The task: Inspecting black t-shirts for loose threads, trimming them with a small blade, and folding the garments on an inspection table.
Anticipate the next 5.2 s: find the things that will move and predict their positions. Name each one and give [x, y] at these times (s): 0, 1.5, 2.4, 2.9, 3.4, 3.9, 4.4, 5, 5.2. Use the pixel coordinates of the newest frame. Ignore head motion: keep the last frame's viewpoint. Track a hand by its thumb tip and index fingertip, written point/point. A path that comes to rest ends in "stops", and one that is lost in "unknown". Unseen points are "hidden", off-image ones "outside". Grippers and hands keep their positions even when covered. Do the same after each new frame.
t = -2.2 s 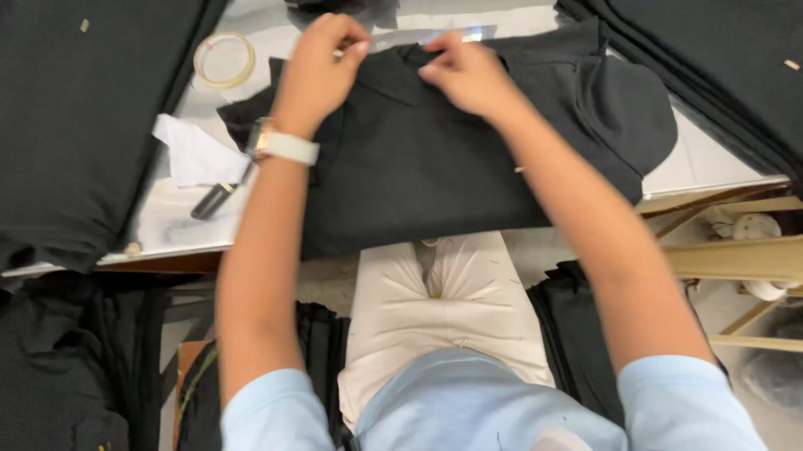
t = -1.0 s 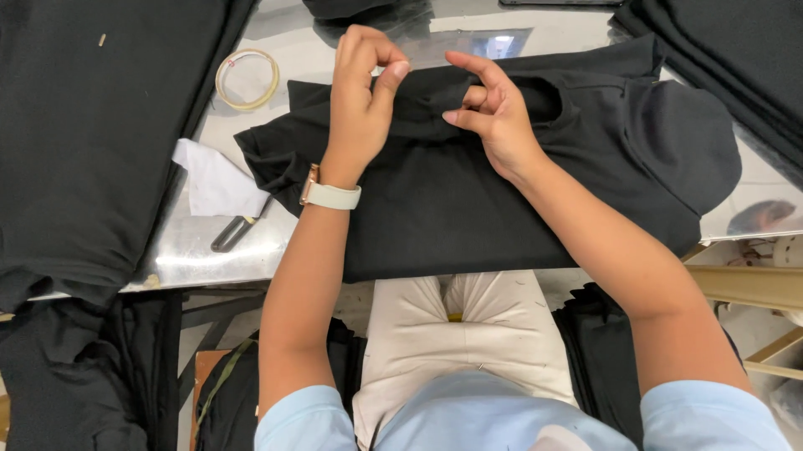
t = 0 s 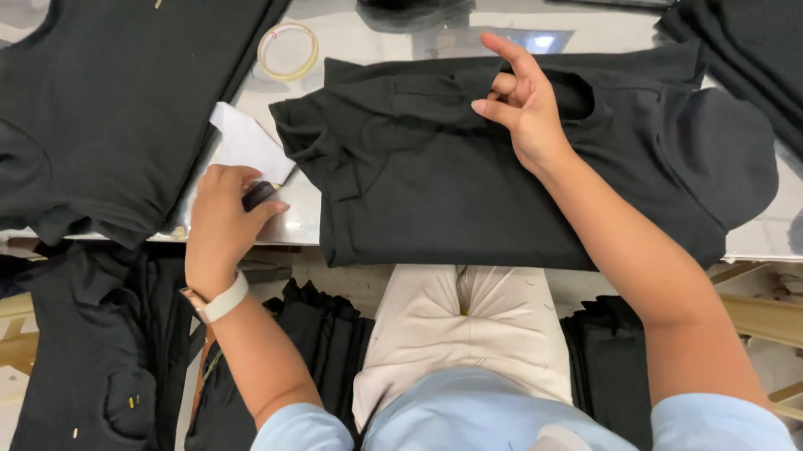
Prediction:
black thread snips: [262, 192] [439, 77] [453, 81] [442, 81] [440, 75] [449, 81] [442, 74] [404, 56] [376, 63]
left hand: [281, 208]/[255, 177] [447, 83]/[429, 74] [460, 87]/[439, 76] [448, 84]/[431, 78] [448, 82]/[432, 73] [459, 92]/[436, 75] [450, 84]/[430, 72] [416, 67]/[406, 69] [401, 77]/[378, 77]
right hand: [474, 102]/[485, 37] [475, 108]/[487, 42] [474, 110]/[485, 45] [475, 110]/[486, 45] [475, 110]/[486, 45] [473, 111]/[484, 46] [475, 112]/[486, 46] [480, 107]/[490, 40] [489, 100]/[502, 26]

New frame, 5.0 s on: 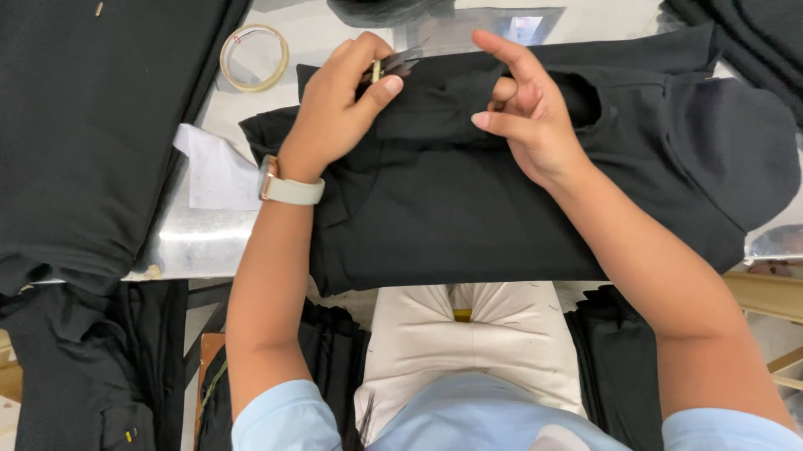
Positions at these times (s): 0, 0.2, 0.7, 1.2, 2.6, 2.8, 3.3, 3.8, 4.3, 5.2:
black thread snips: [383, 69] [352, 77] [414, 84] [402, 73] [329, 47] [327, 47] [322, 43] [344, 65] [438, 31] [393, 15]
black t-shirt with gold badge: [470, 198] [470, 194] [466, 199] [467, 198] [473, 189] [473, 198] [468, 202] [484, 189] [501, 189] [509, 179]
left hand: [398, 78]/[387, 76] [381, 86]/[355, 87] [437, 91]/[411, 65] [419, 89]/[399, 63] [348, 53]/[344, 49] [350, 60]/[347, 57] [350, 55]/[346, 64] [355, 72]/[336, 63] [457, 61]/[426, 45] [421, 23]/[400, 23]
right hand: [473, 115]/[479, 36] [483, 106]/[492, 20] [470, 119]/[486, 35] [471, 124]/[482, 41] [477, 74]/[479, 65] [406, 86]/[399, 86] [385, 78]/[389, 88] [615, 37]/[607, 35] [586, 38]/[590, 44] [638, 7]/[642, 45]

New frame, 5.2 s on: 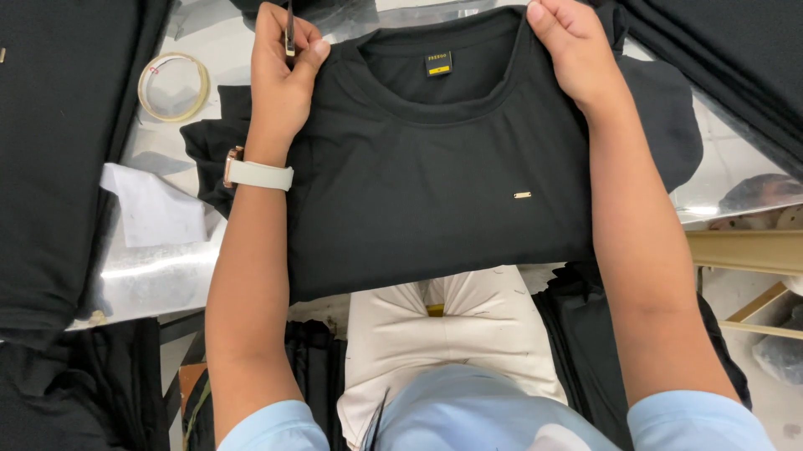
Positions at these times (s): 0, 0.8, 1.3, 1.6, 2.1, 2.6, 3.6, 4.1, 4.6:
black thread snips: [290, 38] [288, 35] [288, 33] [287, 34] [281, 35] [285, 35] [314, 47] [315, 49] [386, 67]
left hand: [321, 42]/[299, 45] [317, 35]/[297, 41] [317, 35]/[297, 42] [316, 38]/[295, 42] [311, 32]/[289, 36] [316, 31]/[297, 39] [332, 55]/[310, 49] [333, 57]/[311, 53] [401, 70]/[387, 67]
right hand: [530, 3]/[541, 38] outside/[529, 32] outside/[534, 11] outside/[556, 26] outside outside/[570, 28] [434, 106]/[413, 91] [473, 60]/[465, 41] [439, 50]/[437, 59]

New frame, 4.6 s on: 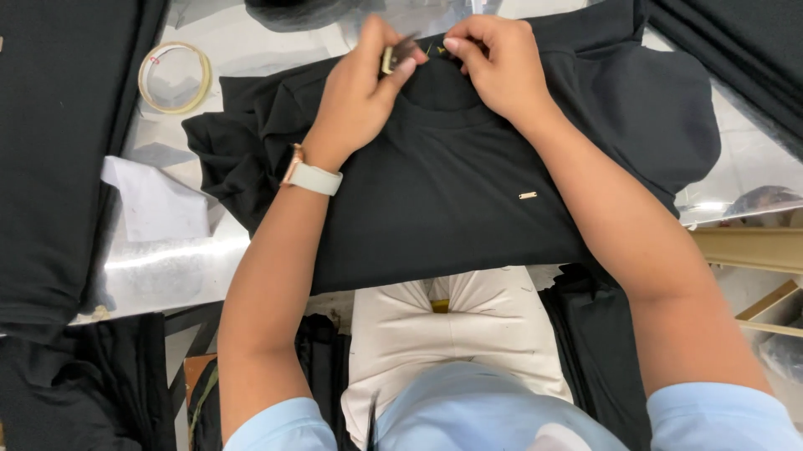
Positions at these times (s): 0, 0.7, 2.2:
black thread snips: [394, 56] [385, 44] [372, 20]
left hand: [410, 60]/[395, 56] [407, 50]/[380, 54] [400, 22]/[368, 23]
right hand: [449, 38]/[447, 48] [427, 68]/[419, 57] [483, 5]/[489, 15]

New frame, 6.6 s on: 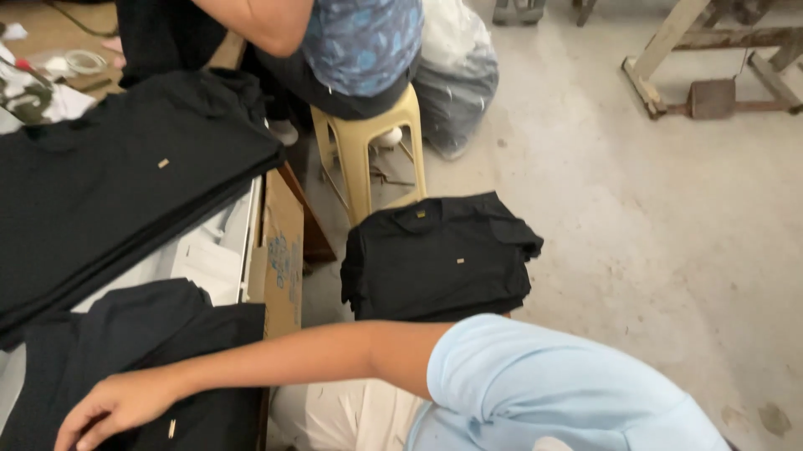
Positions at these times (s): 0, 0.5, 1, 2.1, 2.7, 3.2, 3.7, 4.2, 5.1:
black t-shirt with gold badge: [176, 407] [176, 407] [176, 407] outside outside outside stops

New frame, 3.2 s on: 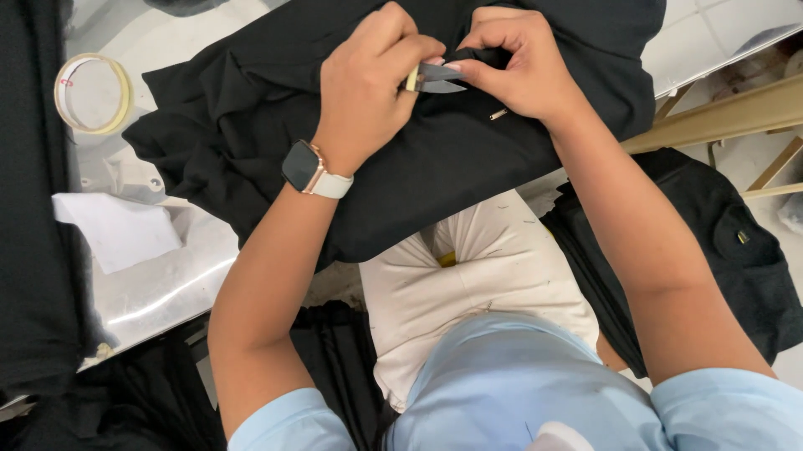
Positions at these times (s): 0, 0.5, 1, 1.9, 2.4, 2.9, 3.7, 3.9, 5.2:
black thread snips: [424, 79] [405, 43] [448, 78] [370, 31] [427, 47] [408, 62] [417, 50] [423, 48] [424, 34]
left hand: [419, 47]/[432, 53] [397, 49]/[404, 44] [427, 50]/[432, 62] [378, 44]/[390, 28] [403, 43]/[415, 35] [442, 78]/[418, 77] [426, 61]/[399, 57] [433, 57]/[400, 60] [429, 43]/[400, 54]
right hand: [446, 64]/[457, 68] [444, 71]/[455, 75] [448, 70]/[448, 76] [450, 67]/[456, 77] [448, 68]/[468, 83] [449, 63]/[447, 32] [461, 37]/[465, 51] [467, 30]/[472, 43] [463, 26]/[460, 35]

